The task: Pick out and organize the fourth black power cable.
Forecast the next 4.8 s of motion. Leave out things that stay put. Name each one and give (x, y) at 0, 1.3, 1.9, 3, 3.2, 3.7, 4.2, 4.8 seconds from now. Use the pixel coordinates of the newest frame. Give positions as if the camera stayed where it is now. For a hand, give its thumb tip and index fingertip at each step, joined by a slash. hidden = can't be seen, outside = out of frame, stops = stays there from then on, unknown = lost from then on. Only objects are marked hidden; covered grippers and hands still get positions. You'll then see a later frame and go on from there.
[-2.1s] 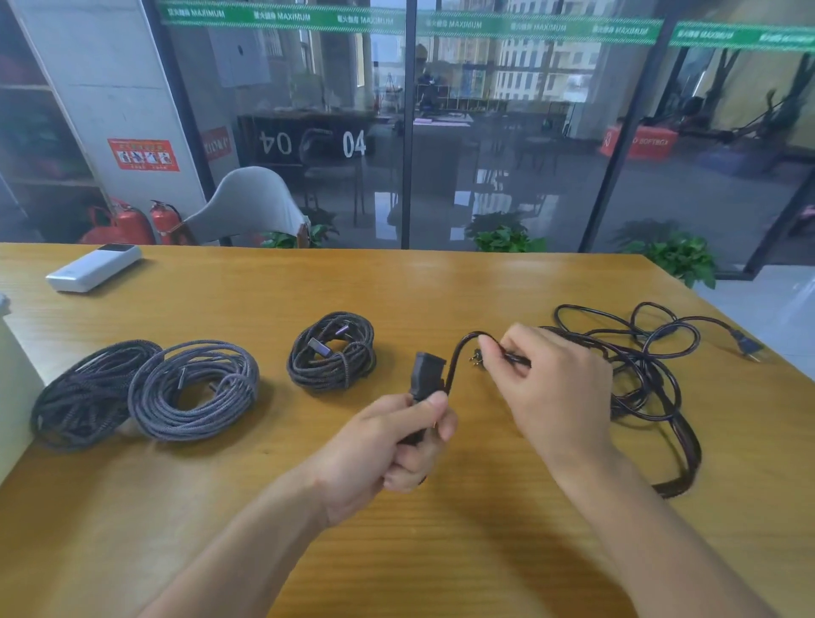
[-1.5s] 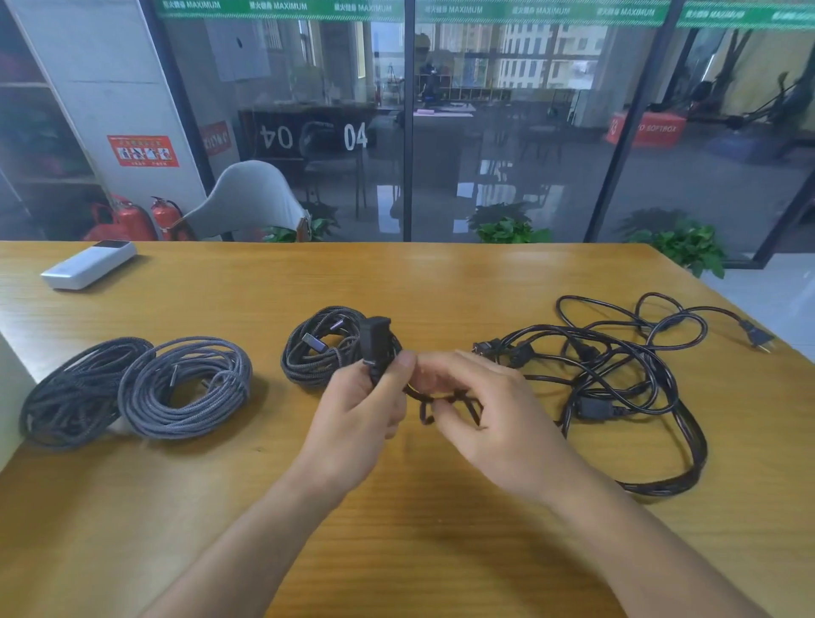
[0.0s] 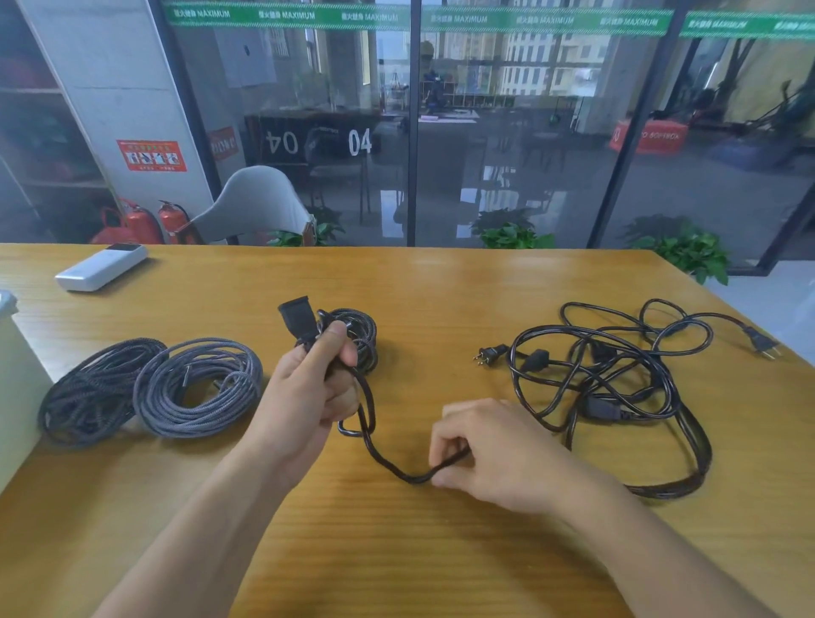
black power cable with angled plug: (369, 427) (374, 397) (384, 377) (416, 427) (417, 431) (417, 405) (405, 414) (386, 423)
left hand: (339, 326)/(345, 366) (329, 323)/(358, 347) (332, 326)/(347, 360) (397, 383)/(390, 426) (400, 378)/(391, 423) (359, 353)/(361, 388) (349, 337)/(356, 375) (330, 323)/(341, 367)
right hand: (428, 477)/(433, 465) (432, 390)/(411, 389) (452, 418)/(448, 419) (471, 361)/(437, 357) (440, 416)/(423, 396) (483, 357)/(474, 395) (448, 414)/(461, 428) (453, 434)/(471, 479)

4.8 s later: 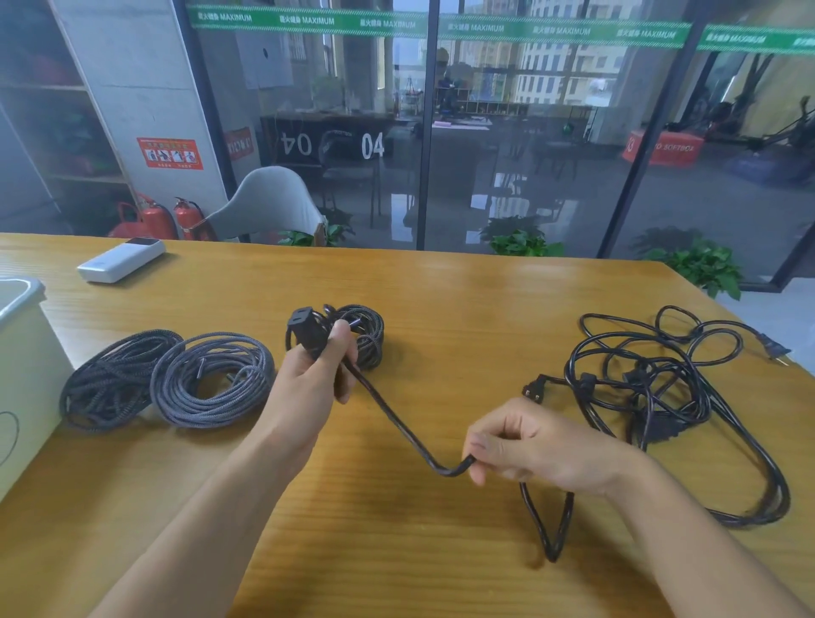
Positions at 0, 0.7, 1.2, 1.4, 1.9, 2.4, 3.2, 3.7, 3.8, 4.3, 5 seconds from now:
black power cable with angled plug: (395, 420) (451, 401) (433, 390) (427, 386) (364, 362) (384, 383) (458, 394) (419, 388) (405, 387) (360, 377) (312, 349)
left hand: (343, 322)/(352, 365) (461, 419)/(428, 449) (446, 392)/(457, 426) (453, 371)/(473, 388) (360, 331)/(386, 355) (383, 336)/(377, 377) (477, 426)/(441, 453) (445, 358)/(424, 412) (420, 357)/(410, 393) (355, 325)/(375, 353) (276, 283)/(276, 334)
right hand: (461, 434)/(477, 479) (458, 366)/(507, 405) (465, 369)/(447, 386) (456, 368)/(428, 370) (455, 403)/(465, 440) (412, 468)/(429, 482) (482, 348)/(516, 369) (458, 388)/(441, 352) (461, 391)/(441, 344) (411, 451)/(409, 495) (515, 413)/(523, 434)

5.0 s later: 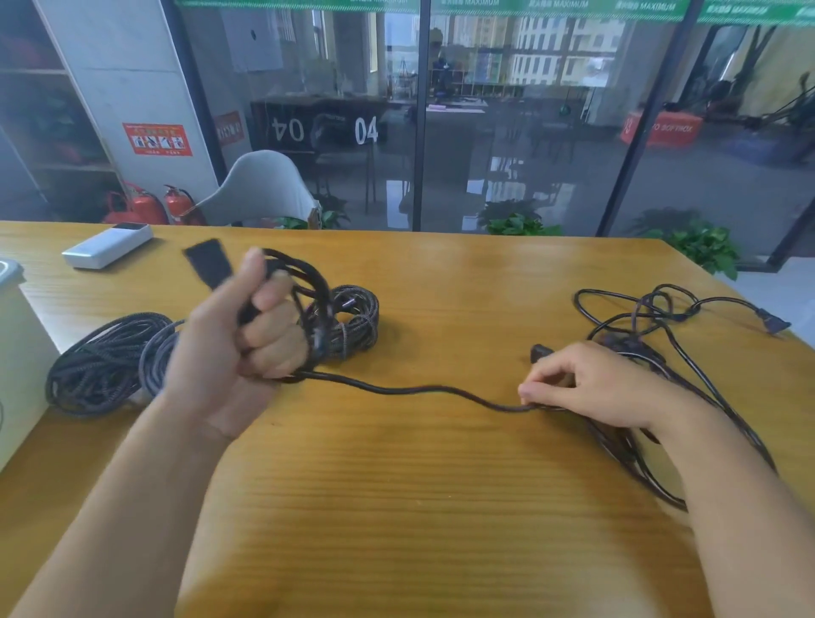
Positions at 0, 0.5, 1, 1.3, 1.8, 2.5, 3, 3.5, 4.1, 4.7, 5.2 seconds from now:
black power cable with angled plug: (303, 325) (415, 380) (457, 381) (424, 371) (392, 370) (397, 369) (446, 407) (439, 413) (455, 391) (386, 337) (391, 333)
left hand: (262, 255)/(263, 307) (409, 339)/(387, 390) (487, 400)/(455, 437) (417, 317)/(434, 378) (419, 326)/(432, 377) (415, 381)/(434, 390) (444, 413)/(448, 427) (434, 435)/(416, 428) (463, 356)/(475, 325) (357, 292)/(370, 310) (361, 288)/(378, 292)
right hand: (513, 388)/(521, 409) (521, 318)/(542, 346) (500, 305)/(499, 323) (449, 373)/(422, 351) (416, 411)/(402, 401) (456, 347)/(427, 332) (466, 336)/(433, 322) (433, 347)/(415, 333) (477, 320)/(453, 328) (431, 357)/(442, 365) (350, 457)/(353, 464)

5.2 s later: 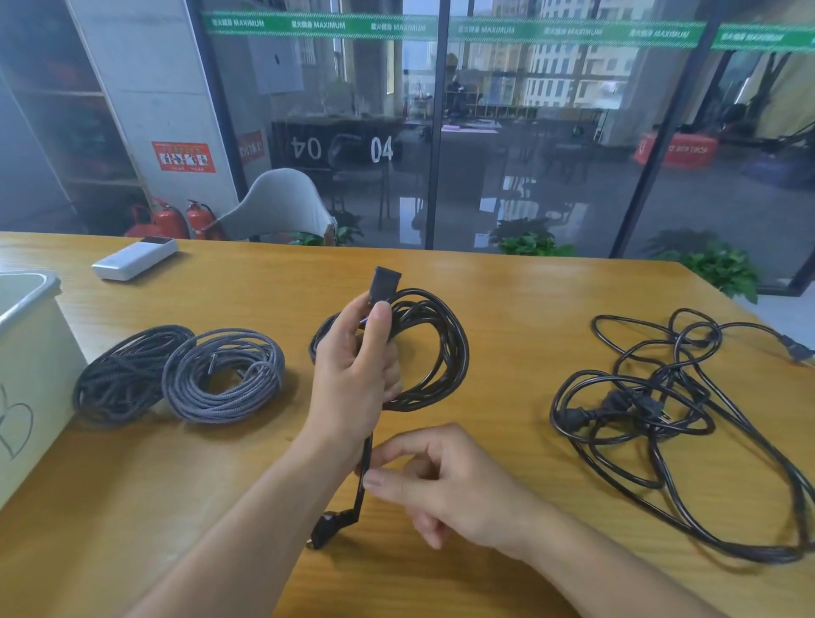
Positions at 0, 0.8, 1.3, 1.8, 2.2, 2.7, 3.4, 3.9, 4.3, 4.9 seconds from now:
black power cable with angled plug: (410, 353) (420, 355) (444, 367) (422, 380) (427, 380) (466, 389) (498, 386) (490, 385) (477, 401) (475, 409)
left hand: (382, 308)/(398, 312) (383, 308)/(391, 341) (403, 316)/(413, 345) (387, 326)/(403, 338) (388, 330)/(397, 358) (430, 348)/(439, 345) (462, 392)/(483, 392) (438, 357)/(471, 354) (468, 408)/(475, 401) (472, 410)/(435, 342)
right hand: (367, 477)/(370, 484) (432, 394)/(445, 384) (439, 405)/(441, 389) (451, 422)/(424, 368) (430, 404)/(427, 372) (523, 349)/(496, 361) (550, 326)/(530, 345) (531, 333)/(514, 348) (514, 342)/(496, 349) (511, 346)/(487, 359)

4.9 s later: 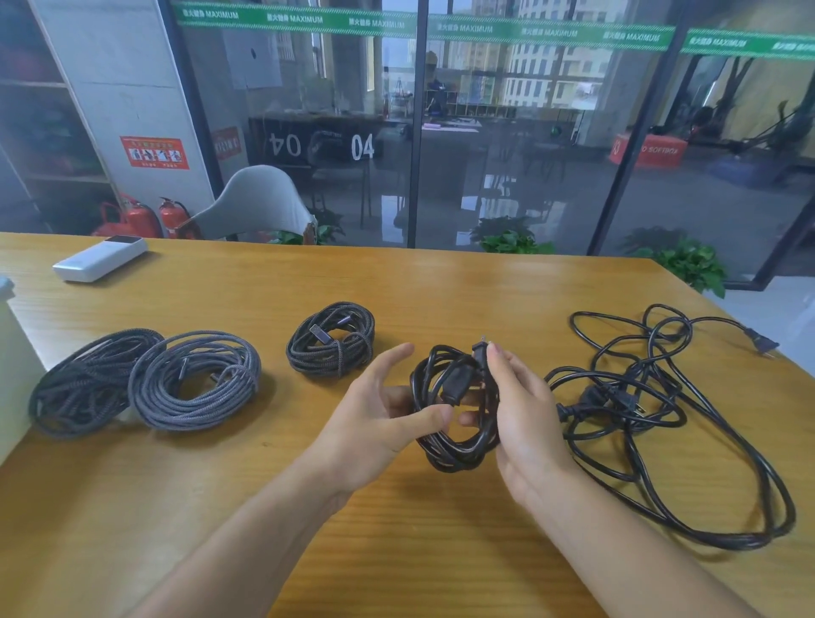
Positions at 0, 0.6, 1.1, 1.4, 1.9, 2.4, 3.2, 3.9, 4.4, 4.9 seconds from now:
black power cable with angled plug: (455, 408) (436, 409) (457, 388) (459, 378) (454, 387) (448, 388) (430, 410) (414, 388) (368, 349) (371, 352)
small dark coiled cable: (331, 339) (331, 339) (331, 339) (331, 339) (331, 339) (331, 339) (331, 339) (328, 336) (285, 331) (289, 335)
left hand: (451, 410)/(415, 341) (447, 403)/(424, 329) (418, 363)/(413, 338) (381, 336)/(356, 319) (404, 346)/(453, 379) (441, 399)/(430, 349) (426, 405)/(408, 347) (364, 372)/(357, 332) (331, 353)/(318, 318) (453, 394)/(442, 346)
right hand: (490, 344)/(466, 357) (470, 346)/(455, 369) (502, 338)/(486, 351) (518, 328)/(499, 347) (504, 335)/(482, 340) (500, 336)/(483, 344) (441, 399)/(462, 359) (418, 400)/(439, 359) (366, 359)/(389, 328) (469, 369)/(466, 324)

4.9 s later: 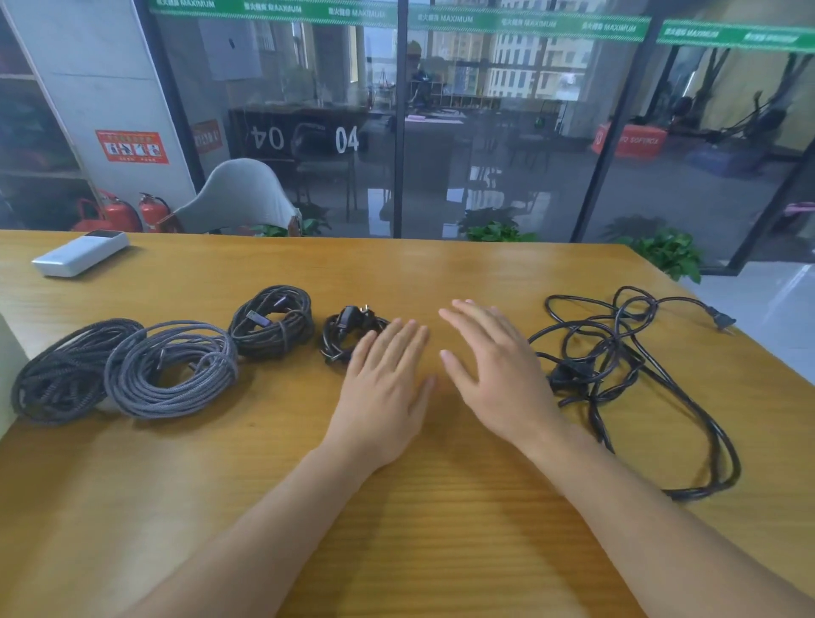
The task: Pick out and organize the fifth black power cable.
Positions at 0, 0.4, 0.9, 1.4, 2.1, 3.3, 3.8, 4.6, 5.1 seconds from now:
tangled black power cables: (618, 372) (598, 385) (592, 389) (561, 383) (573, 377) (525, 396) (536, 373) (541, 383) (543, 352)
left hand: (430, 372)/(420, 328) (527, 370)/(520, 318) (492, 378)/(500, 371) (462, 384)/(476, 375) (499, 385)/(488, 376) (470, 398)/(481, 394) (421, 362)/(432, 351) (483, 400)/(489, 398) (403, 348)/(407, 348)
right hand: (444, 348)/(442, 306) (592, 331)/(596, 314) (610, 316)/(583, 305) (529, 320)/(523, 291) (521, 435)/(511, 404) (517, 417)/(515, 406) (551, 392)/(551, 384) (536, 410)/(548, 410) (566, 330)/(549, 346)

